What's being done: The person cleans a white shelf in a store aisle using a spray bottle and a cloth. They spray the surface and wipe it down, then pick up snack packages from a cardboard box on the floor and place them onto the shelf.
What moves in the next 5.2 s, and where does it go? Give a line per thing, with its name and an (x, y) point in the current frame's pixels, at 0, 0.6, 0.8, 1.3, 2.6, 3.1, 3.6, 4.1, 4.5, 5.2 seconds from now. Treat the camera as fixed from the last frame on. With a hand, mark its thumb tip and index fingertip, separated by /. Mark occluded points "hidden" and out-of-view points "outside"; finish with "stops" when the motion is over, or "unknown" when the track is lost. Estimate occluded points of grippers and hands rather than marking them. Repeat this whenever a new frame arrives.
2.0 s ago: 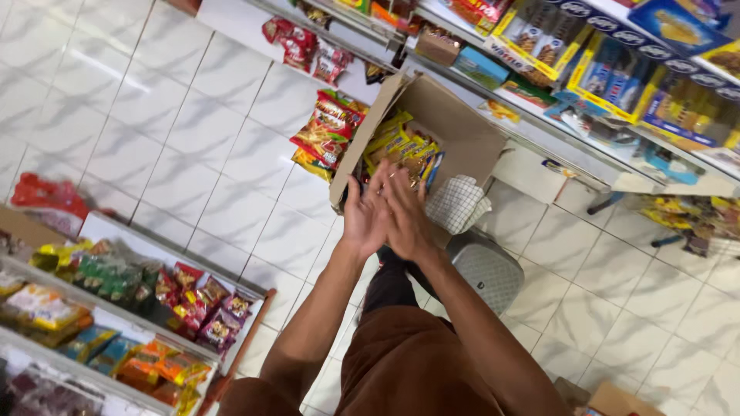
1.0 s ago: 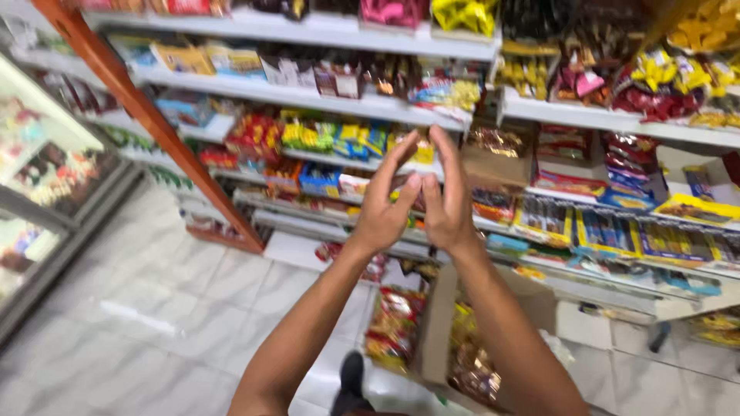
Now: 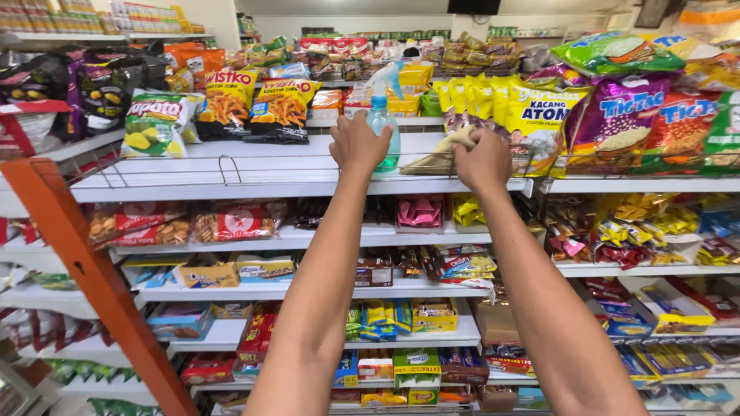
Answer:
teal spray bottle: (383, 129) (392, 117) (406, 99) (496, 264) outside outside outside outside outside (729, 347)
pale yellow cloth: (439, 156) (424, 142) (441, 118) (529, 279) outside outside outside outside outside outside
left hand: (392, 128)/(363, 109) (406, 136)/(379, 111) (418, 118)/(394, 75) (516, 281)/(491, 245) outside outside outside outside/(739, 391) outside outside/(732, 315)
right hand: (455, 148)/(470, 143) (428, 140)/(441, 133) (439, 125)/(452, 120) (535, 273)/(541, 274) outside outside outside outside outside outside

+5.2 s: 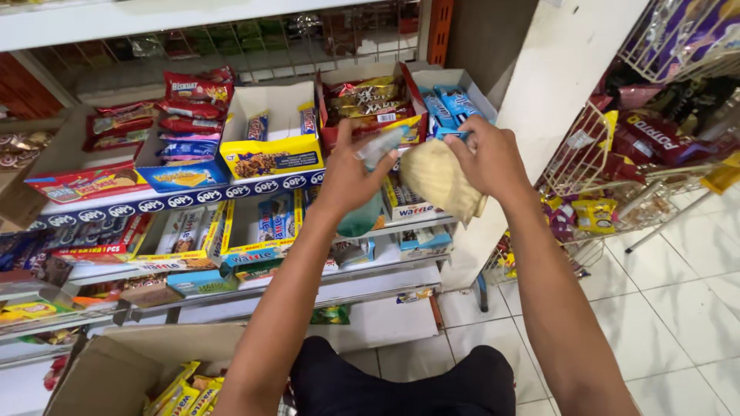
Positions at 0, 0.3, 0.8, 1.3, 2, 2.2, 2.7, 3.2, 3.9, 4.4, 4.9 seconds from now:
teal spray bottle: (363, 199) (363, 199) (333, 223) (350, 227) (333, 227) (269, 226) (274, 236) (228, 240) (108, 252) (172, 258) (185, 253)
pale yellow cloth: (442, 179) (441, 178) (382, 172) (436, 219) (426, 235) (337, 234) (333, 221) (302, 214) (199, 226) (245, 226) (256, 225)
light blue vanilla cookie box: (453, 106) (461, 99) (368, 92) (217, 103) stops
red Maxx snack box: (370, 104) (370, 104) (370, 104) (400, 147) (392, 132) stops
yellow snack bar box: (273, 133) (273, 133) (273, 133) (273, 133) (273, 133) (273, 133) (295, 120) (253, 102) (89, 141) (101, 170) (101, 170)
blue Kejucake box: (188, 139) (188, 139) (188, 139) (188, 139) (188, 139) (188, 139) (188, 139) (188, 139) (188, 139) (198, 141) (213, 141)
left hand: (394, 158)/(391, 138) (393, 160)/(385, 142) (335, 192)/(326, 168) (367, 190)/(351, 147) (343, 198)/(339, 174) (270, 196)/(258, 174) (274, 195)/(249, 167) (226, 202)/(208, 168) (70, 206)/(18, 194) (164, 211)/(152, 187) (182, 211)/(168, 178)
right hand: (447, 140)/(460, 133) (474, 134)/(488, 130) (392, 121)/(404, 100) (436, 172)/(456, 128) (407, 189)/(437, 145) (331, 195)/(340, 143) (321, 173)/(328, 148) (282, 165)/(290, 138) (141, 169)/(124, 118) (214, 183)/(222, 168) (238, 185)/(247, 171)

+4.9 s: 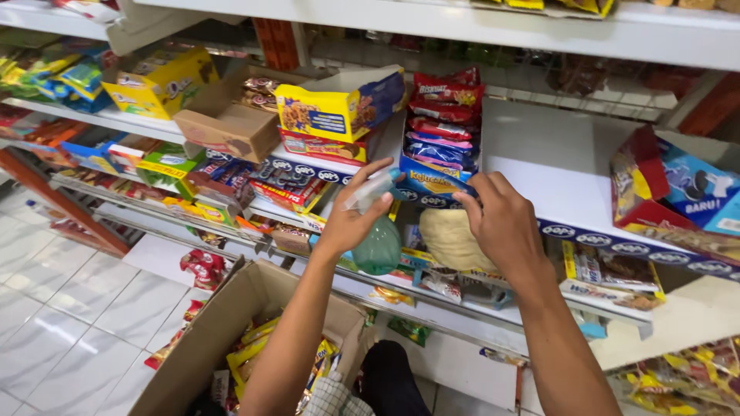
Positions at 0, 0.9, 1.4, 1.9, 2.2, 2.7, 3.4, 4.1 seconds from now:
teal spray bottle: (376, 235) (327, 202) (333, 216) (365, 241) (425, 253) (433, 257) (419, 248) (428, 251)
pale yellow cloth: (454, 240) (451, 217) (402, 186) (441, 220) (520, 230) (481, 193) (524, 192) (536, 184)
blue Kejucake box: (442, 141) (436, 108) (343, 85) (330, 84) stops
left hand: (392, 197)/(389, 161) (360, 167)/(363, 149) (355, 182)/(356, 159) (376, 197)/(382, 191) (434, 198)/(441, 197) (438, 188)/(449, 196) (446, 164)/(439, 193) (459, 167)/(461, 193)
right hand: (455, 195)/(469, 185) (455, 168)/(477, 159) (374, 120)/(385, 91) (455, 150)/(468, 136) (612, 185)/(605, 190) (466, 225)/(487, 206) (540, 182)/(547, 180) (557, 218)/(540, 185)

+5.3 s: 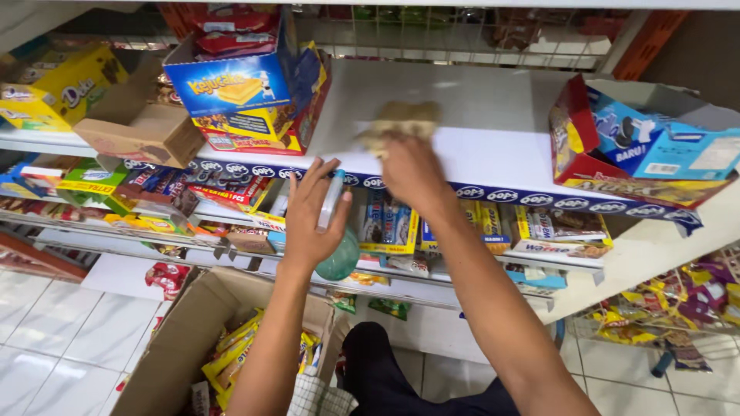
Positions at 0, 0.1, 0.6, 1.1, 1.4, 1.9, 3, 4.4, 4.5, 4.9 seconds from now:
teal spray bottle: (336, 240) (335, 243) (327, 240) (323, 239) (317, 242) (316, 243) (336, 242) (355, 239) stops
pale yellow cloth: (401, 127) (362, 135) (404, 144) (334, 128) (386, 151) (333, 117) (352, 121) (406, 152) (404, 152) (354, 122)
left hand: (348, 195)/(342, 182) (345, 198)/(340, 187) (340, 199)/(338, 187) (330, 192)/(325, 179) (325, 194)/(320, 179) (328, 190)/(322, 176) (346, 192)/(342, 184) (371, 194)/(363, 183) (371, 194)/(364, 183) (368, 188)/(361, 177)
right hand: (389, 158)/(387, 141) (372, 172)/(358, 150) (443, 176)/(422, 146) (364, 160)/(341, 147) (430, 187)/(399, 157) (351, 140)/(333, 125) (373, 143)/(355, 131) (457, 192)/(427, 157) (442, 190)/(416, 157) (368, 149)/(343, 136)

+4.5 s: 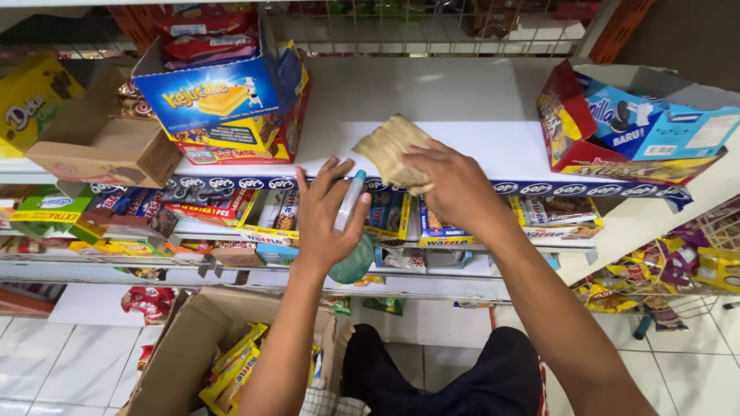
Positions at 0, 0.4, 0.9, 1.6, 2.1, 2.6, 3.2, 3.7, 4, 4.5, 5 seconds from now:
teal spray bottle: (351, 244) (352, 239) (353, 239) (350, 243) (368, 247) (324, 252) (325, 250) (378, 249) (399, 253) (358, 249) (365, 255)
pale yellow cloth: (394, 151) (341, 123) (445, 117) (429, 111) (442, 117) (334, 156) (326, 146) (407, 151) (494, 150) (392, 137) (431, 132)
left hand: (364, 197)/(357, 186) (361, 191)/(353, 180) (361, 191)/(355, 180) (360, 193)/(353, 178) (371, 204)/(370, 189) (325, 209)/(317, 195) (327, 206)/(316, 195) (396, 212)/(387, 201) (415, 211)/(408, 203) (370, 208)/(364, 198) (369, 209)/(365, 200)
right hand: (436, 188)/(407, 156) (356, 150)/(330, 138) (487, 145)/(465, 129) (454, 129)/(453, 133) (436, 138)/(432, 135) (380, 184)/(341, 168) (346, 176)/(324, 159) (449, 184)/(427, 157) (524, 195)/(516, 152) (393, 175)/(381, 144) (448, 158)/(440, 152)

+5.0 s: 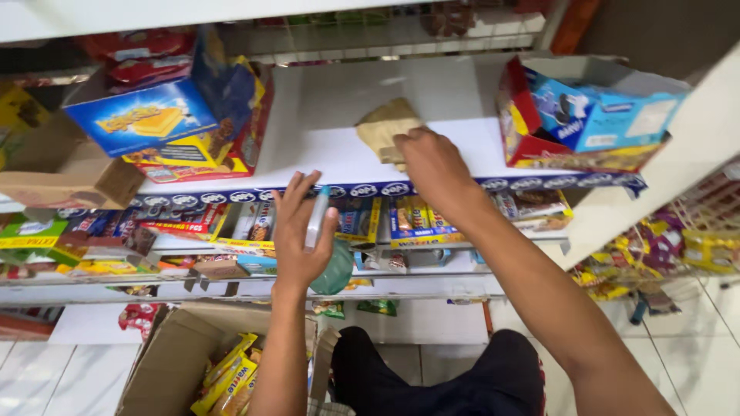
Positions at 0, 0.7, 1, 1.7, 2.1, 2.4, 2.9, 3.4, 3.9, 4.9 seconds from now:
teal spray bottle: (330, 255) (499, 250) (511, 232) (366, 239) (462, 253) (494, 240) (484, 241) (483, 238) (469, 235) (464, 235)
pale yellow cloth: (390, 129) (622, 200) (582, 212) (419, 207) (677, 151) outside (739, 182) (735, 141) (525, 117) (450, 119)
light blue vanilla cookie box: (604, 106) (604, 106) (580, 99) (361, 113) stops
red Maxx snack box: (561, 143) (561, 143) (550, 138) (364, 147) stops
left hand: (330, 210)/(326, 201) (529, 197)/(528, 187) (533, 172)/(528, 169) (363, 205)/(359, 191) (506, 176)/(485, 184) (551, 151)/(528, 156) (535, 148)/(510, 151) (526, 161)/(508, 159) (496, 197)/(495, 176) (492, 199)/(490, 177)
right hand: (409, 154)/(401, 148) (638, 206)/(695, 156) (578, 207)/(601, 150) (420, 206)/(426, 186) (700, 153)/(711, 132) outside outside (723, 158)/outside (524, 153)/(514, 125) (479, 159)/(456, 137)

